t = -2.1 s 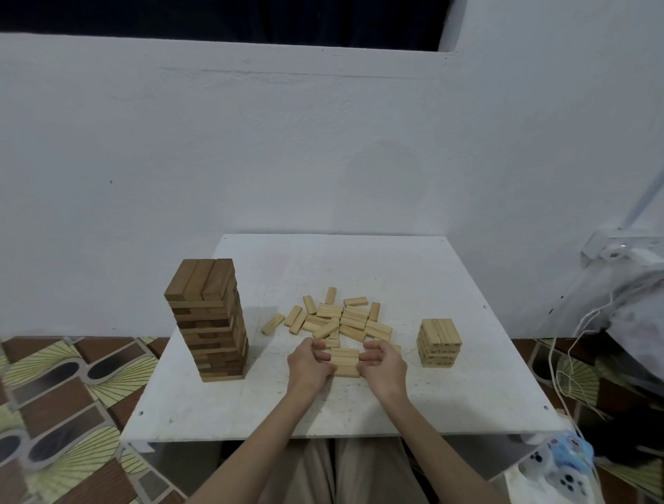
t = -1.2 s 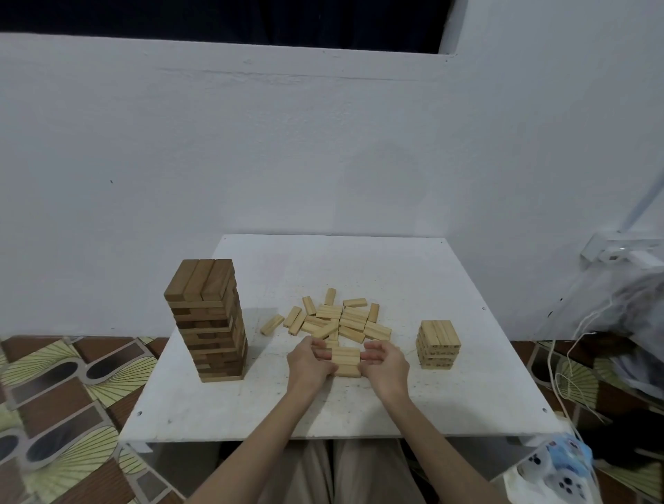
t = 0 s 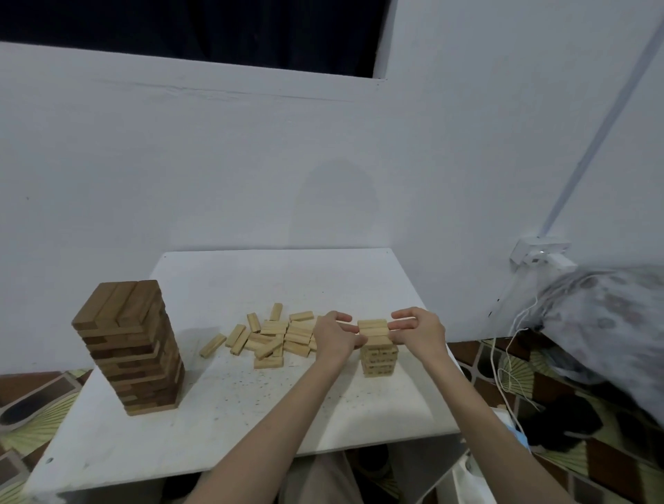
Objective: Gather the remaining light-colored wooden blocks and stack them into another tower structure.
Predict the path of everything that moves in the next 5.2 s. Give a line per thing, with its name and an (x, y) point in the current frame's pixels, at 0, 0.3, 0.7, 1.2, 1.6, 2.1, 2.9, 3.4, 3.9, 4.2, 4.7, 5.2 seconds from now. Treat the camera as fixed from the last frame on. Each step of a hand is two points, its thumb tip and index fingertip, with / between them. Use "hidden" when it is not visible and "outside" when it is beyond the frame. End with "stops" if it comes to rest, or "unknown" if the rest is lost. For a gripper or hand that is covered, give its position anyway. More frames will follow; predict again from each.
left hand: (366, 340)/(352, 322) (374, 343)/(359, 324) (378, 345)/(362, 326) (376, 347)/(361, 328) (353, 298)/(354, 315) (347, 288)/(345, 322) (339, 287)/(342, 322) (342, 292)/(350, 329) (344, 292)/(348, 326) (345, 291)/(347, 327) (353, 288)/(360, 323) (359, 281)/(368, 317)
right hand: (393, 339)/(391, 320) (400, 344)/(398, 324) (401, 345)/(399, 325) (400, 346)/(398, 325) (409, 314)/(408, 309) (403, 286)/(395, 311) (410, 290)/(401, 313) (408, 290)/(396, 314) (408, 288)/(397, 311) (408, 287)/(400, 310) (407, 283)/(401, 310) (406, 278)/(400, 308)

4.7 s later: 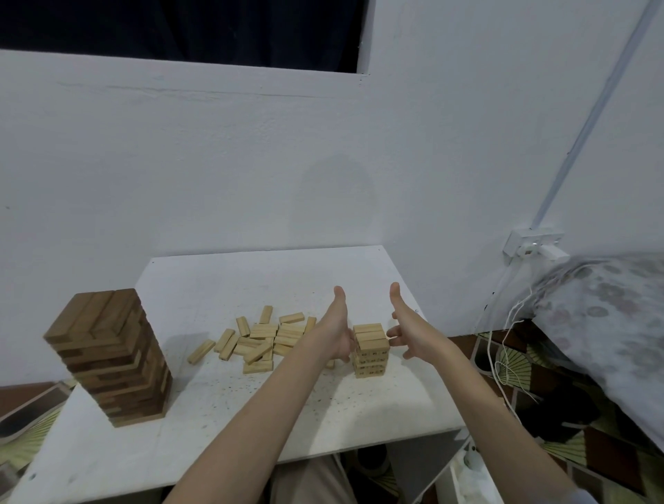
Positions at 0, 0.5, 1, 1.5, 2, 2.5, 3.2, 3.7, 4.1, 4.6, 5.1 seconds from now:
pair of light wooden blocks: (257, 360) (257, 360) (257, 360) (258, 358) (259, 357) (246, 364) (258, 380) (268, 380) (263, 381) (269, 381) (270, 382)
light wooden block: (330, 364) (330, 364) (330, 364) (330, 364) (330, 364) (330, 364) (313, 370) (301, 374) (294, 381) stops
left hand: (338, 288)/(349, 324) (344, 282)/(356, 317) (338, 279)/(344, 317) (275, 334)/(279, 331) (257, 358)/(255, 343) (233, 368)/(236, 353) (279, 379)/(265, 354) (285, 385)/(273, 359) (273, 411)/(268, 356) (274, 402)/(274, 351) (279, 401)/(276, 353)
right hand: (393, 281)/(390, 309) (392, 277)/(389, 306) (391, 276)/(388, 304) (331, 317)/(327, 313) (287, 373)/(281, 359) (270, 378)/(260, 355) (305, 369)/(306, 345) (294, 384)/(300, 357) (301, 398)/(286, 348) (290, 399)/(280, 347) (286, 400)/(278, 345)

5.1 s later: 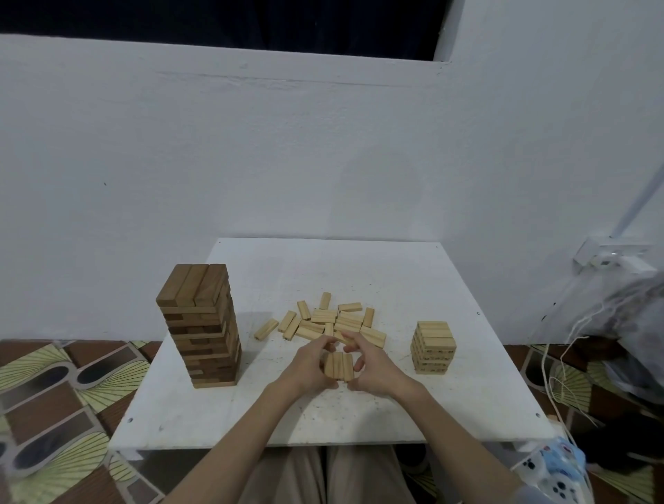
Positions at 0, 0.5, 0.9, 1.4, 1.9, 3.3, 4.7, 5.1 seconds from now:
pair of light wooden blocks: (334, 366) (336, 368) (349, 351) (416, 324) (437, 327) stops
light wooden block: (348, 367) (349, 368) (364, 350) (432, 323) (452, 328) stops
left hand: (340, 385)/(337, 339) (346, 388)/(337, 340) (360, 368)/(348, 315) (429, 338)/(403, 284) (453, 341)/(423, 291) (440, 353)/(421, 295) stops
right hand: (347, 385)/(340, 331) (344, 388)/(338, 333) (357, 365)/(348, 315) (425, 340)/(415, 285) (445, 344)/(438, 292) (444, 355)/(435, 292) (434, 351)/(423, 294) (438, 355)/(423, 295)

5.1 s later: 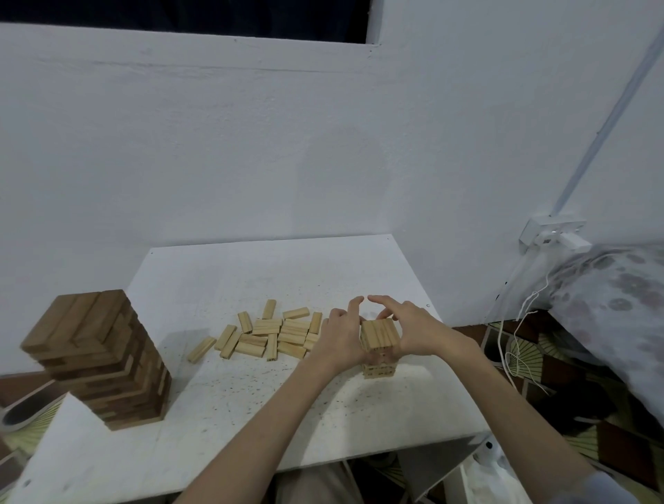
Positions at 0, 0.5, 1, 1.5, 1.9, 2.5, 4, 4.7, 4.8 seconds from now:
row of three light wooden blocks: (220, 343) (220, 343) (220, 343) (220, 343) (220, 343) (220, 343) (218, 362) (237, 391) (245, 397)
left hand: (385, 357)/(361, 294) (394, 358)/(362, 292) (346, 283)/(348, 333) (351, 282)/(350, 328) (352, 280)/(351, 319) (275, 347)/(280, 342) (219, 372)/(211, 351) (236, 400)/(245, 375) (244, 409)/(254, 382)
right hand: (383, 358)/(366, 295) (382, 360)/(370, 295) (398, 283)/(404, 303) (395, 284)/(400, 310) (394, 280)/(398, 304) (315, 341)/(309, 340) (253, 373)/(236, 336) (264, 377)/(240, 353) (262, 383)/(242, 362)

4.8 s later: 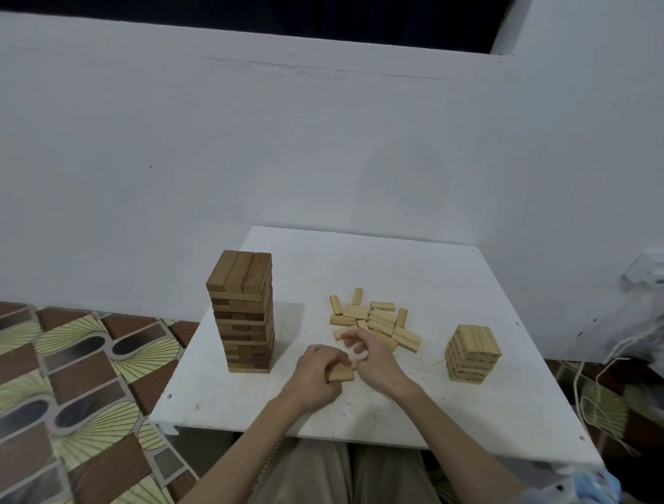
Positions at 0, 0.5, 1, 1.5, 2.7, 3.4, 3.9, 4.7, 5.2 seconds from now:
row of three light wooden blocks: (340, 370) (341, 367) (349, 368) (347, 368) (366, 372) stops
left hand: (338, 381)/(347, 359) (348, 390)/(332, 336) (352, 389)/(344, 339) (342, 387)/(331, 339) (357, 382)/(343, 349) (349, 374)/(342, 352) (355, 380)/(345, 353) stops
right hand: (355, 361)/(340, 339) (366, 370)/(363, 336) (360, 374)/(362, 341) (363, 374)/(364, 342) (385, 375)/(388, 349) (388, 376)/(390, 351) (385, 379)/(387, 350) (383, 378)/(386, 353) (382, 376)/(385, 355)

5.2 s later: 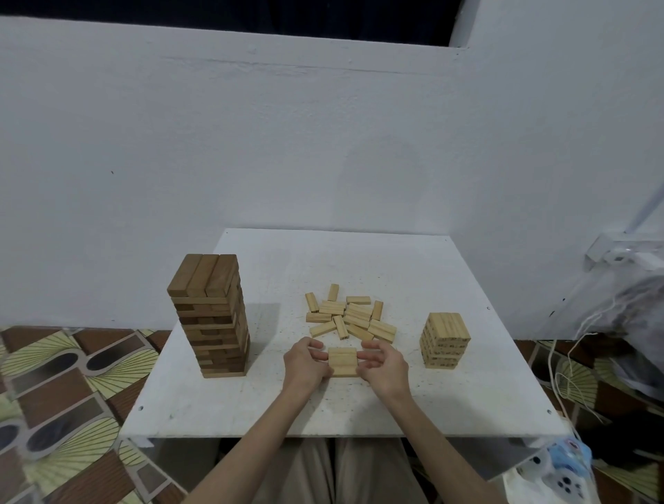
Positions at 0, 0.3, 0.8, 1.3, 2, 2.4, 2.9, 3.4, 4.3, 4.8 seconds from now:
row of three light wooden blocks: (342, 362) (343, 361) (344, 361) (355, 338) (410, 308) (442, 312) (450, 320) stops
left hand: (332, 372)/(322, 350) (333, 370)/(324, 349) (333, 372)/(324, 351) (344, 350)/(334, 327) (397, 320)/(388, 297) (430, 324)/(419, 300) (441, 333)/(429, 309) (442, 332)/(429, 310) (450, 349)/(431, 286) (448, 348)/(435, 286)
right hand: (359, 369)/(361, 348) (360, 370)/(361, 350) (358, 369)/(362, 348) (369, 348)/(374, 325) (429, 318)/(433, 293) (461, 322)/(466, 297) (471, 332)/(475, 307) (469, 333)/(472, 308) (469, 348)/(456, 283) (457, 349)/(443, 284)

